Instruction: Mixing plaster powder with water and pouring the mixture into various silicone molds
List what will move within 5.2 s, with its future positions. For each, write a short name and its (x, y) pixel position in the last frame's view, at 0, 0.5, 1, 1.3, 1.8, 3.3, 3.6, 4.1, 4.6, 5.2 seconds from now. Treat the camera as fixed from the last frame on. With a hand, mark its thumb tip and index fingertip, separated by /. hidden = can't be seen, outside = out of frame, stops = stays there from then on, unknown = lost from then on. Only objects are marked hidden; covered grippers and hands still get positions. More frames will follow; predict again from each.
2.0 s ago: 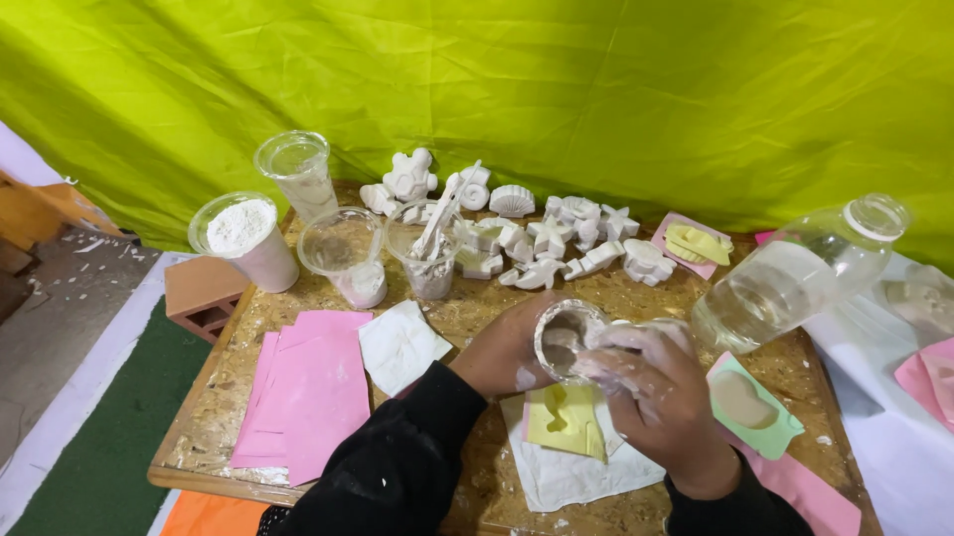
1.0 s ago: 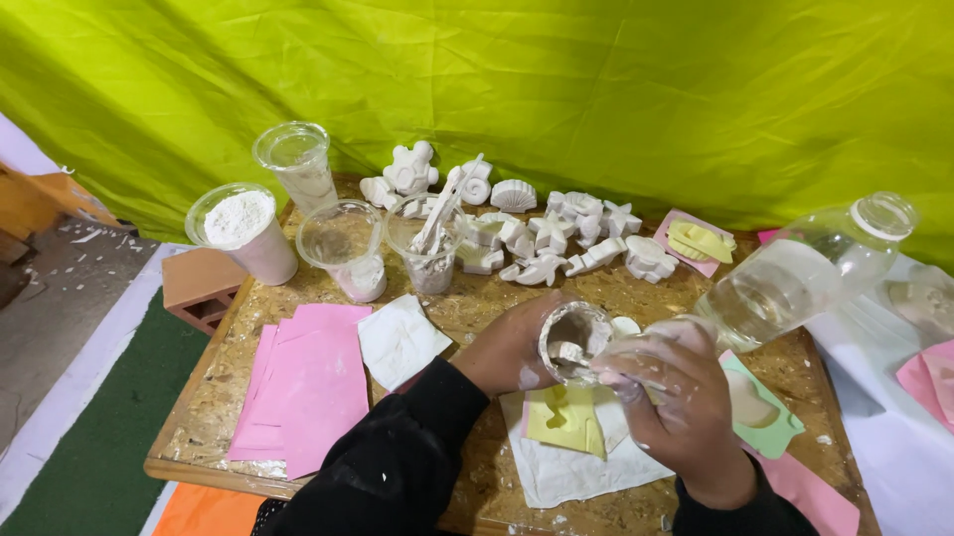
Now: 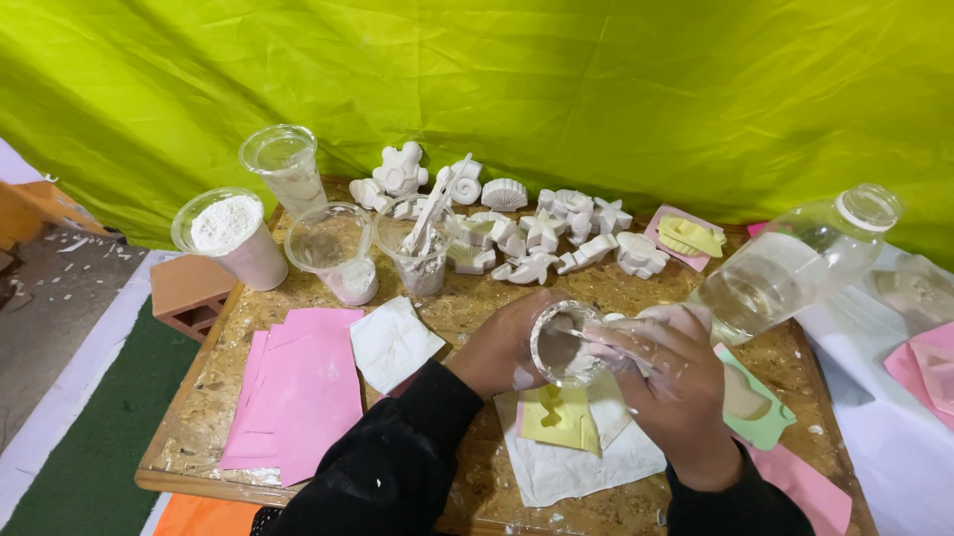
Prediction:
plaster-coated clear plastic spoon: (608, 344) (607, 362) (605, 369) (600, 364) (606, 362) (595, 375) (621, 364) (603, 379) (601, 362) (630, 346)
left hand: (575, 362)/(580, 323) (569, 360)/(579, 307) (564, 361)/(575, 292) (574, 378)/(584, 322) (569, 369)/(576, 306) (574, 375)/(574, 310) (574, 381)/(575, 306) (576, 376)/(576, 315) (577, 374)/(578, 323) (573, 378)/(579, 310)
right hand: (604, 345)/(594, 327) (590, 355)/(576, 342) (591, 362)/(573, 354) (596, 371)/(571, 353) (613, 366)/(590, 354) (592, 372)/(574, 361) (626, 379)/(612, 370) (600, 391)/(587, 377) (607, 366)/(582, 357) (647, 353)/(643, 344)

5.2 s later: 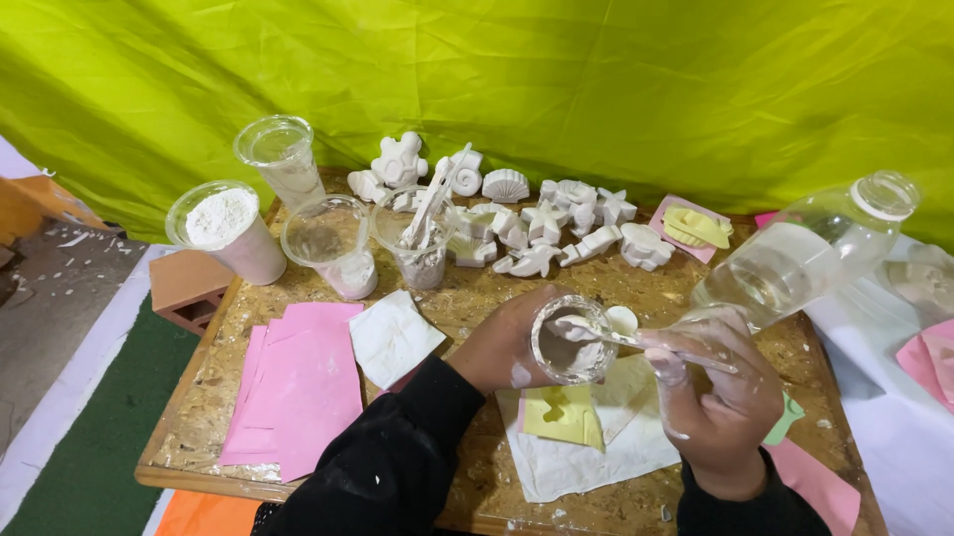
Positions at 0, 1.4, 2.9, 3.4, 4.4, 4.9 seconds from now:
small clear plastic mixing cup of wet plaster: (571, 339) (558, 315) stops
plaster-coated clear plastic spoon: (634, 341) (582, 311) (542, 270) (539, 267) (523, 262) (544, 273)
left hand: (575, 373)/(581, 304) (576, 336)/(576, 306) (556, 284)/(544, 277) (549, 279)/(536, 277) (534, 279)/(525, 275) (558, 287)/(544, 282)
right hand: (652, 348)/(647, 339) (595, 320)/(609, 305) (554, 363)/(575, 320) (549, 367)/(563, 326) (623, 303)/(598, 252) (640, 291)/(573, 304)

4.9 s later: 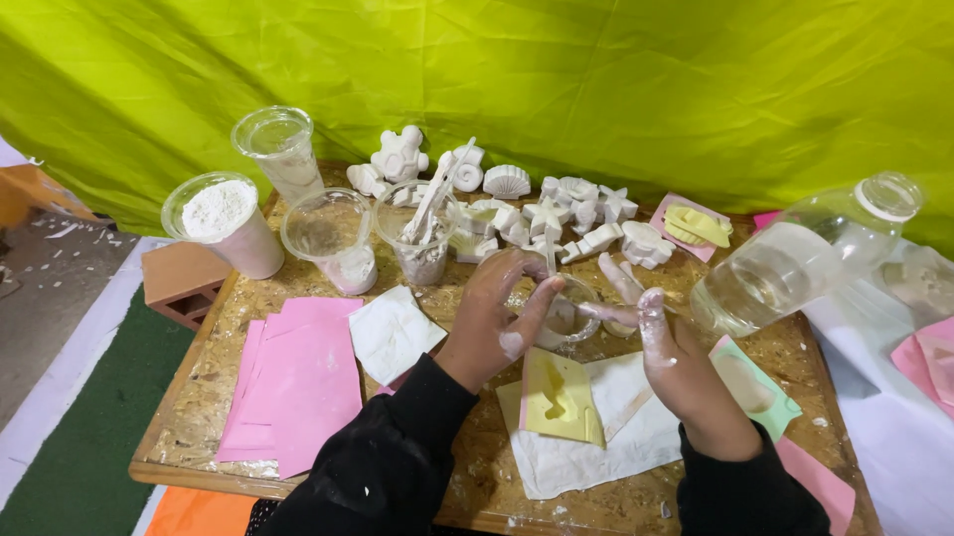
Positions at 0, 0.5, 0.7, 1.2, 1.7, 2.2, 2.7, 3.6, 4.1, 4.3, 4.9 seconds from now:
small clear plastic mixing cup of wet plaster: (560, 311) (560, 311) (560, 311) (568, 314) (561, 306) (562, 311) (565, 316) (569, 321) (575, 324) (579, 327) (570, 318)
plaster-coated clear plastic spoon: (550, 270) (588, 305) (586, 310) (601, 328) (604, 318) (607, 336) (606, 333) (609, 337) (609, 326) (624, 314) (617, 332)
left hand: (564, 285)/(549, 279) (580, 322)/(573, 306) (584, 353)/(552, 259) (583, 364)/(580, 284) (582, 338)/(564, 267) (583, 346)/(564, 274) (586, 353)/(566, 277) (586, 359)/(573, 280) (585, 352)/(580, 295) (587, 358)/(581, 292) (590, 356)/(572, 276)
right hand: (647, 289)/(577, 302) (599, 320)/(602, 289) (582, 323)/(589, 305) (589, 331)/(597, 326) (614, 340)/(628, 338) (608, 347)/(618, 339) (608, 341)/(592, 329) (607, 345)/(606, 342) (591, 334)/(604, 323) (619, 314)/(640, 300) (626, 342)/(635, 320)

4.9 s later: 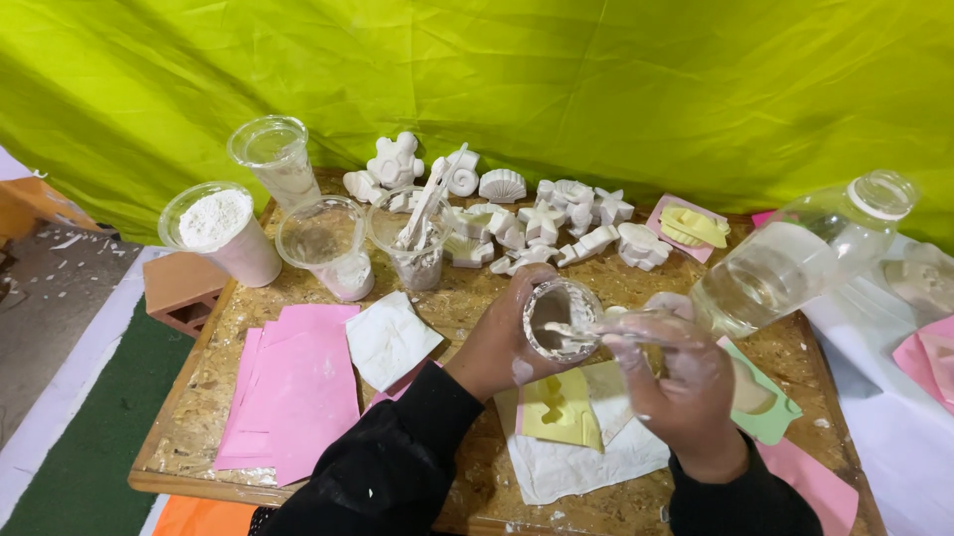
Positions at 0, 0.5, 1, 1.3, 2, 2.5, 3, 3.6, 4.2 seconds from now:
plaster-coated clear plastic spoon: (608, 335) (601, 357) (610, 342) (602, 349) (601, 344) (623, 316) (607, 342) (602, 341) (636, 309)
left hand: (582, 360)/(563, 279) (582, 372)/(572, 295) (579, 370)/(579, 294) (577, 370)/(578, 291) (580, 358)/(591, 286) (576, 359)/(578, 277) (577, 358)/(581, 285) (580, 363)/(587, 304) (583, 368)/(582, 284)
right hand: (618, 345)/(626, 323) (586, 372)/(579, 360) (608, 357)/(606, 354) (592, 370)/(588, 359) (590, 351)/(590, 345) (632, 317)/(656, 296) (602, 350)/(614, 333) (593, 348)/(595, 334) (670, 292)/(690, 281)

